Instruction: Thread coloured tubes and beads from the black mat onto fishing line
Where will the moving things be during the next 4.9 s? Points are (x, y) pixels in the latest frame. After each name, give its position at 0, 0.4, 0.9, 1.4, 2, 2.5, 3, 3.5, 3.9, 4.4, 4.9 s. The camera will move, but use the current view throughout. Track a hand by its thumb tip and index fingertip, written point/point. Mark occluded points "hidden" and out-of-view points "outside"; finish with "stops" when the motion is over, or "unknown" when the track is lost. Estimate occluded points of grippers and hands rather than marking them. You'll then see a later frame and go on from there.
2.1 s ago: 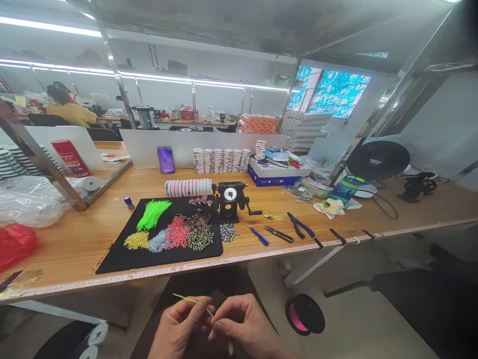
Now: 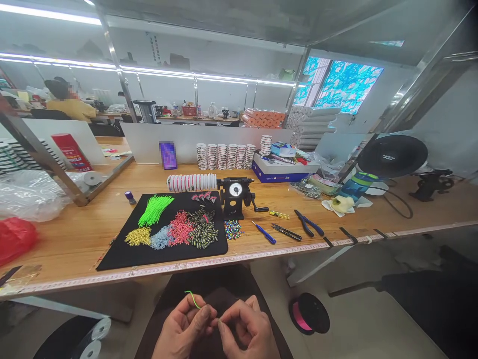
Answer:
green tube on fishing line: (196, 302) (197, 303) (196, 303) (197, 309) (195, 305) (204, 308) (191, 308) (179, 318) (188, 318) (183, 315) (187, 316)
left hand: (211, 307)/(203, 309) (211, 308)/(204, 304) (210, 309)/(203, 304) (213, 312)/(210, 313) (214, 317)/(214, 315) (216, 320)/(218, 325) (209, 313)/(210, 313) (209, 311)/(211, 314) (218, 313)/(220, 319) (214, 307)/(215, 315) (216, 310)/(218, 318)
right hand: (222, 323)/(219, 330) (222, 324)/(219, 331) (222, 324)/(220, 331) (220, 320)/(218, 329) (220, 319)/(217, 323) (229, 310)/(221, 311) (216, 314)/(215, 312) (220, 311)/(227, 328) (221, 311)/(215, 311) (221, 313)/(230, 329) (222, 312)/(217, 320)

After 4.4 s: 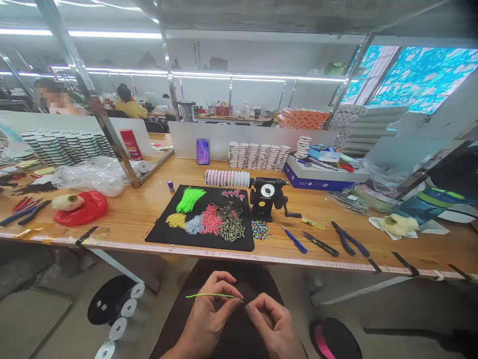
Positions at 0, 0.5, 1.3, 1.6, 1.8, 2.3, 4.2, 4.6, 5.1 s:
green tube on fishing line: (213, 294) (216, 297) (217, 296) (217, 294) (221, 291) (223, 283) hidden (237, 282) (233, 277)
blue-handled needle tool: (295, 241) (295, 241) (295, 241) (295, 241) (295, 241) (295, 241) (290, 234) (255, 277) (245, 282)
left hand: (241, 296)/(241, 303) (243, 299)/(244, 307) (244, 300)/(245, 307) (244, 299)/(243, 305) (241, 294)/(237, 297) (226, 274)/(229, 290) unknown
right hand: (247, 303)/(253, 322) (249, 302)/(242, 310) (246, 301)/(246, 315) (247, 301)/(249, 317) (247, 304)/(251, 320) (234, 319)/(232, 317) (293, 231)/(292, 233) (248, 288)/(248, 281) (245, 288)/(233, 272)

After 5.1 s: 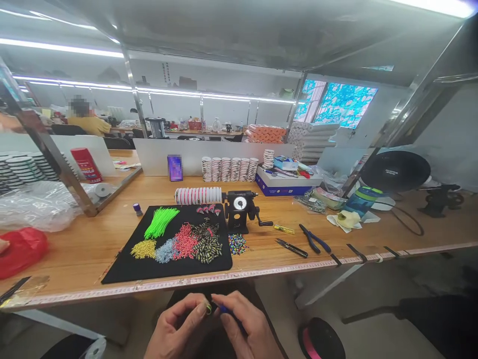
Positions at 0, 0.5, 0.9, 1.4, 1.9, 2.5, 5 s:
green tube on fishing line: (208, 307) (208, 301) (207, 319) (209, 313) (210, 308) (213, 317) (214, 316)
blue-handled needle tool: (222, 309) (214, 317) (216, 317) (218, 316) (221, 315) (223, 320) (265, 249)
dark blue-handled pliers: (313, 238) (313, 238) (313, 238) (313, 238) (313, 238) (313, 238) (297, 260)
left hand: (206, 306)/(207, 313) (206, 308)/(206, 311) (202, 317)/(198, 334) (201, 313)/(207, 311) (203, 309)/(205, 312) (210, 316)/(209, 330) (210, 320)/(210, 326)
right hand: (220, 318)/(208, 301) (219, 320)/(203, 304) (221, 333)/(208, 327) (216, 313)/(205, 308) (218, 322)/(208, 314) (224, 329)/(214, 318) (297, 256)/(286, 265)

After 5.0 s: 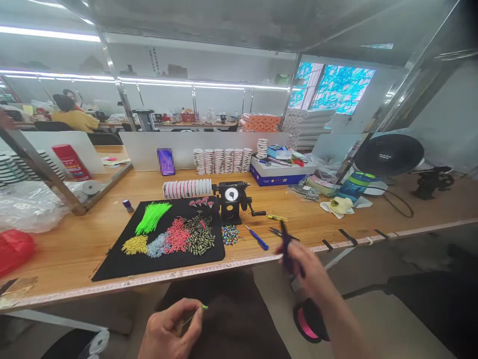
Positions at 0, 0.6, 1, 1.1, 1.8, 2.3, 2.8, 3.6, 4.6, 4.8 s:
green tube on fishing line: (205, 307) (201, 299) (206, 295) (205, 294) (178, 287) (210, 308) (217, 349) (208, 310) stops
dark blue-handled pliers: (287, 248) (250, 279) (215, 308) (232, 298) (301, 223) (303, 227) stops
left hand: (201, 311)/(201, 316) (193, 314)/(198, 307) (199, 312)/(205, 305) (196, 302)/(200, 300) (179, 291)/(177, 303) (203, 312)/(204, 325) (209, 342)/outside (208, 313)/(208, 327) (202, 311)/(209, 316) (207, 315)/(211, 324)

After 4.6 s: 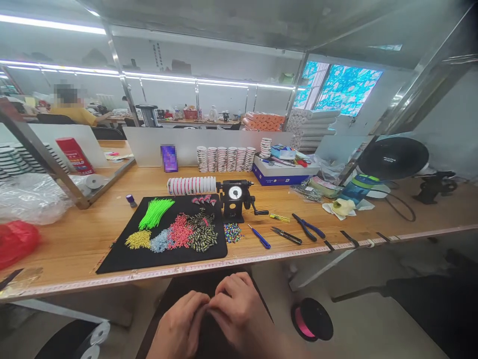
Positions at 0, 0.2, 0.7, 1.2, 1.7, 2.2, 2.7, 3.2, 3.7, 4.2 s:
green tube on fishing line: (213, 306) (213, 307) (216, 305) (215, 304) (216, 305) (214, 308) (215, 310) (212, 314) (217, 312) (220, 321)
left hand: (206, 304)/(212, 310) (210, 308)/(214, 317) (211, 311)/(214, 313) (213, 308)/(210, 319) (214, 314)/(217, 319) (212, 311)/(214, 319) (213, 306)/(211, 316) (209, 298)/(210, 327) (218, 308)/(215, 324) (217, 317)/(215, 329)
right hand: (213, 304)/(213, 311) (216, 305)/(217, 309) (214, 306)/(221, 313) (222, 313)/(218, 318) (225, 311)/(221, 318) (210, 314)/(215, 317) (219, 316)/(216, 313) (225, 307)/(216, 308) (218, 316)/(213, 314) (224, 328)/(227, 326)

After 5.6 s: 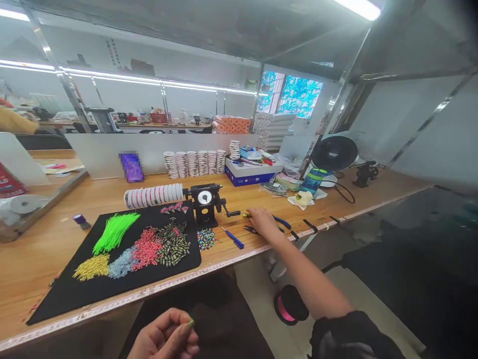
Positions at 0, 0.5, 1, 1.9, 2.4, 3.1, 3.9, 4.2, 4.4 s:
green tube on fishing line: hidden (191, 322) (191, 325) (192, 331) (192, 331) (194, 330) (199, 325) (202, 319) hidden
yellow lighter: (246, 213) (228, 280) (200, 300) (194, 326) (196, 327) (198, 326) (211, 296) (244, 216) (242, 217)
right hand: (247, 215)/(247, 212) (225, 278)/(223, 273) (207, 298)/(203, 322) (199, 304)/(202, 338) (197, 308)/(197, 337) (189, 335)/(194, 333) (217, 281)/(214, 304) (243, 215)/(245, 220) (239, 221)/(236, 223)

